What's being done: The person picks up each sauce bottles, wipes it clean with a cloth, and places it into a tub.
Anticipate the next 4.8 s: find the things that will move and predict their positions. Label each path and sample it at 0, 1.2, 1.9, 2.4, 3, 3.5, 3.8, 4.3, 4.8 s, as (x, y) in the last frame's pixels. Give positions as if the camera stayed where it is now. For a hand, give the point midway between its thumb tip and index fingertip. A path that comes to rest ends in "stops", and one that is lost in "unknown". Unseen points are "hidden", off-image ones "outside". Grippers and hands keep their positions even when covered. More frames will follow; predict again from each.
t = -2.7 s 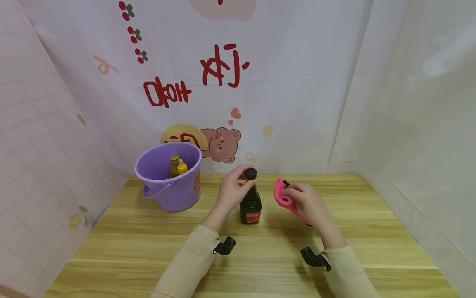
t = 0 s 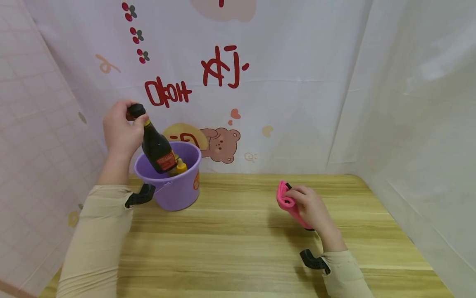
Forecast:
dark sauce bottle with red label: (155, 144) (160, 170) stops
folded pink cloth: (289, 203) (289, 203) (289, 203) (289, 203) (289, 203) (288, 204) (284, 204) (275, 203) (269, 206)
left hand: (139, 108) (154, 149) (155, 158) (155, 156) (151, 155) (155, 157) (176, 165) (203, 181) (220, 194)
right hand: (292, 200) (292, 200) (293, 199) (293, 199) (293, 200) (291, 201) (283, 203) (277, 204) (270, 210)

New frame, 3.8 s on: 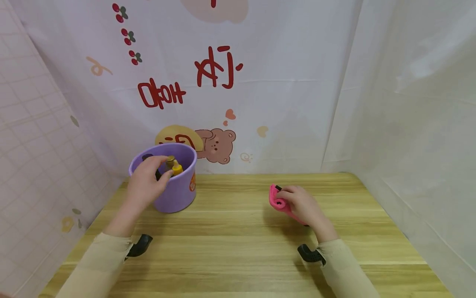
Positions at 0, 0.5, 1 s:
folded pink cloth: (280, 204) (271, 202) (266, 206)
left hand: (170, 167) (198, 182) (216, 195)
right hand: (279, 203) (273, 204) (267, 209)

